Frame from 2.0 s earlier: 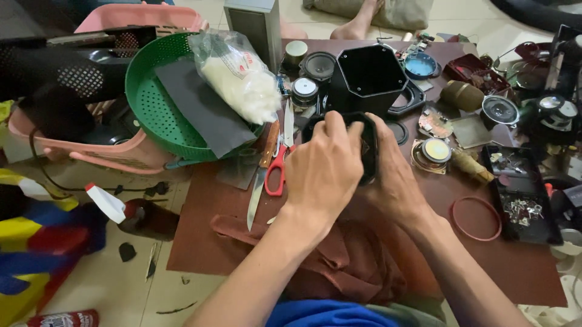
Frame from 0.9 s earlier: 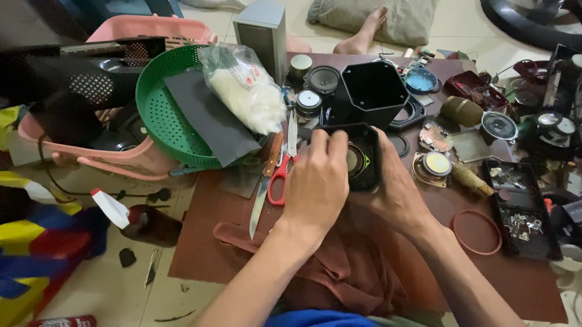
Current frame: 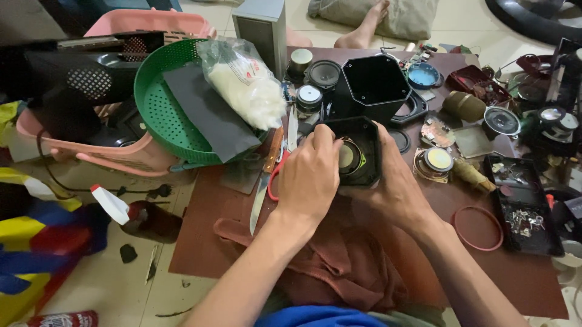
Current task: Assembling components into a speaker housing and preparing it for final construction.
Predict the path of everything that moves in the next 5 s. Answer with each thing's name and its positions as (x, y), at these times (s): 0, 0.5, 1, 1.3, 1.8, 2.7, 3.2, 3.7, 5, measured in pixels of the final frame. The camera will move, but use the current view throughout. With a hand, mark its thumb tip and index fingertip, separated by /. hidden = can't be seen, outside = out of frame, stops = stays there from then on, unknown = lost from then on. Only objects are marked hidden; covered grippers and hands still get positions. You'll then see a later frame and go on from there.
black octagonal speaker housing: (351, 153) (350, 154) (353, 155) (352, 158) (351, 158) (359, 166) (359, 166) (360, 165) (356, 160)
left hand: (341, 141)/(326, 144) (330, 132)/(320, 135) (341, 147)/(334, 143) (333, 156)/(331, 142) (335, 151)/(333, 140) (345, 176)/(344, 164) (348, 181)/(353, 176) (354, 174)/(352, 167) (348, 174)/(349, 166)
right hand: (342, 190)/(370, 119) (342, 193)/(370, 118) (344, 197)/(365, 127) (378, 147)/(381, 116) (355, 156)/(371, 149) (362, 175)/(365, 164) (362, 179)/(367, 162) (369, 176)/(368, 169) (358, 168)/(357, 159)

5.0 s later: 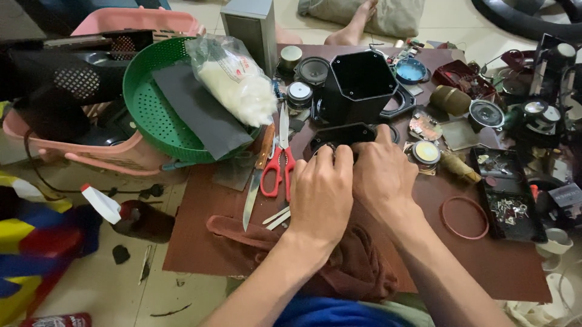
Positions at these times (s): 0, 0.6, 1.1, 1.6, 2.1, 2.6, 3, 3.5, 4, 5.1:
black octagonal speaker housing: (349, 153) (347, 152) (348, 153) (345, 155) (346, 155) (344, 154) (335, 147) (336, 146) (335, 149) (354, 147)
red-handled screwdriver: hidden hidden hidden hidden hidden (313, 157) (282, 138) (289, 135) (306, 129) (353, 167)
left hand: (342, 165)/(343, 157) (339, 165)/(341, 159) (337, 165)/(335, 154) (341, 157)/(330, 161) (335, 156)/(324, 158) (317, 151)/(312, 150) (270, 145)/(276, 133) (290, 139)/(290, 129) (316, 151)/(302, 131) (357, 168)/(352, 160)
right hand: (352, 160)/(350, 151) (355, 164)/(361, 159) (351, 164)/(363, 158) (342, 165)/(356, 154) (335, 167)/(354, 153) (336, 178)/(353, 149) (341, 147)/(350, 134) (335, 152)/(332, 153) (333, 145)/(334, 146) (406, 140)/(396, 134)

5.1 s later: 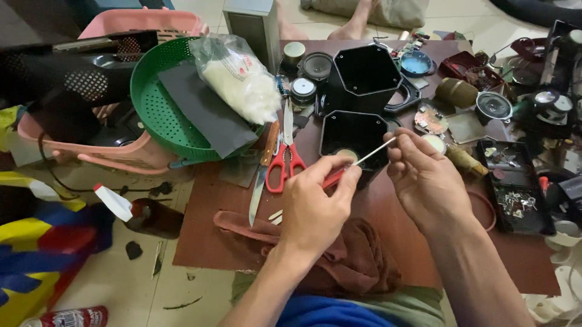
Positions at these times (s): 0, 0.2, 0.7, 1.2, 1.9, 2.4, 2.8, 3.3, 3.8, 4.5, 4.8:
black octagonal speaker housing: (353, 145) (353, 145) (353, 145) (353, 145) (353, 145) (352, 147) (369, 142) (368, 145) (367, 145) (369, 141) (370, 140)
red-handled screwdriver: (353, 165) (356, 167) (352, 166) (349, 166) (327, 162) (319, 150) (332, 154) (340, 150) (342, 150) hidden hidden
small round speaker driver: (346, 157) (346, 157) (346, 157) (346, 157) (346, 157) (345, 159) (359, 152) (359, 149) (356, 141) hidden hidden
left hand: (356, 166)/(352, 158) (359, 169)/(353, 160) (354, 167)/(349, 161) (352, 164)/(348, 160) (329, 164)/(328, 160) (325, 145)/(320, 141) (340, 148)/(333, 145) (349, 146)/(340, 145) (351, 143)/(341, 146) (353, 135)/(340, 145) (353, 138)/(340, 146)
right hand: (408, 137)/(399, 131) (412, 138)/(402, 130) (401, 141)/(393, 133) (399, 144)/(389, 133) (385, 137)/(388, 125) (349, 156)/(366, 160) (368, 156)/(389, 165) (357, 164)/(386, 148) (365, 164)/(362, 148) (363, 146)/(368, 149) (367, 144)/(371, 151)

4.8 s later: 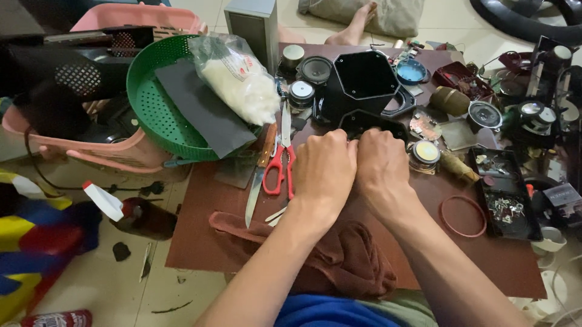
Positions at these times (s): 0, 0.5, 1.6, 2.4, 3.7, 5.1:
black octagonal speaker housing: (372, 143) (371, 142) (369, 143) (376, 143) (372, 148) (371, 163)
small round speaker driver: hidden hidden (363, 139) hidden (365, 157) (363, 178)
right hand: (366, 147)/(369, 153) (362, 145)/(367, 152) (365, 159)/(364, 156) (369, 162)/(369, 159) (369, 159)/(394, 136) (388, 172)/(375, 164)

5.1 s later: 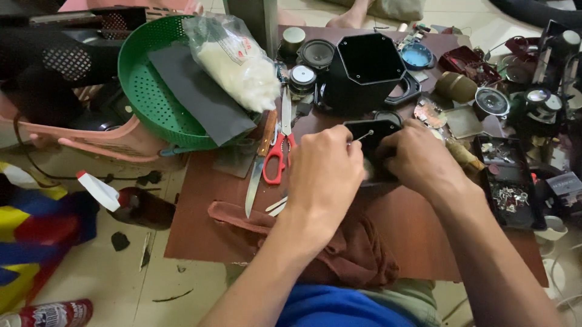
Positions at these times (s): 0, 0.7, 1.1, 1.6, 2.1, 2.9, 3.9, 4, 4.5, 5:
black octagonal speaker housing: (376, 153) (381, 164) (390, 166) (386, 153) (381, 156) (372, 162) (370, 164) (369, 164) (371, 162) (380, 160)
red-handled screwdriver: (351, 143) (331, 142) (340, 138) (348, 136) (337, 136) (331, 145) (329, 144) (329, 144) (330, 143) (345, 139)
small round speaker driver: (367, 169) (376, 176) (388, 177) (382, 163) (378, 165) (363, 171) (361, 173) (360, 173) (364, 171) (367, 171)
left hand: (358, 140)/(351, 143) (343, 136)/(332, 139) (353, 133)/(337, 136) (361, 127)/(347, 130) (345, 127)/(338, 133) (346, 136)/(330, 139) (344, 136)/(330, 140) (344, 136)/(330, 140) (344, 136)/(331, 139) (363, 131)/(347, 139)
right hand: (392, 162)/(379, 154) (379, 177)/(378, 165) (416, 151)/(425, 141) (394, 188)/(387, 172) (392, 183)/(378, 163) (371, 163)/(378, 162) (370, 167)/(372, 162) (374, 167)/(373, 163) (368, 175)/(377, 164) (383, 209)/(405, 122)

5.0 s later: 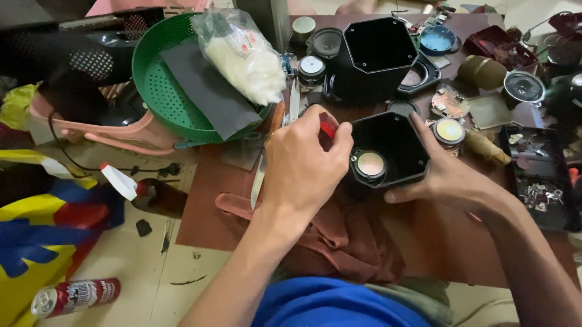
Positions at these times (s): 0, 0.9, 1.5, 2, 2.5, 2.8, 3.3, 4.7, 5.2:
black octagonal speaker housing: (386, 153) (376, 154) (376, 155) (375, 154) (368, 158) stops
red-handled screwdriver: (329, 132) (334, 135) (329, 137) (331, 140) (320, 131) (298, 128) (289, 125) (310, 133) (305, 131)
left hand: (347, 123)/(332, 132) (348, 132)/(329, 141) (346, 131)/(331, 140) (349, 133)/(331, 143) (338, 122)/(324, 129) (303, 112)/(295, 120) (295, 111)/(288, 120) (310, 120)/(313, 128) (310, 115)/(309, 127)
right hand: (384, 204)/(414, 111) (375, 198)/(391, 128) (373, 197)/(390, 130) (373, 197)/(392, 129) (399, 129)/(419, 96) (350, 158)/(348, 157) (347, 153)/(346, 144) (376, 141)/(373, 125) (368, 148)/(372, 135)

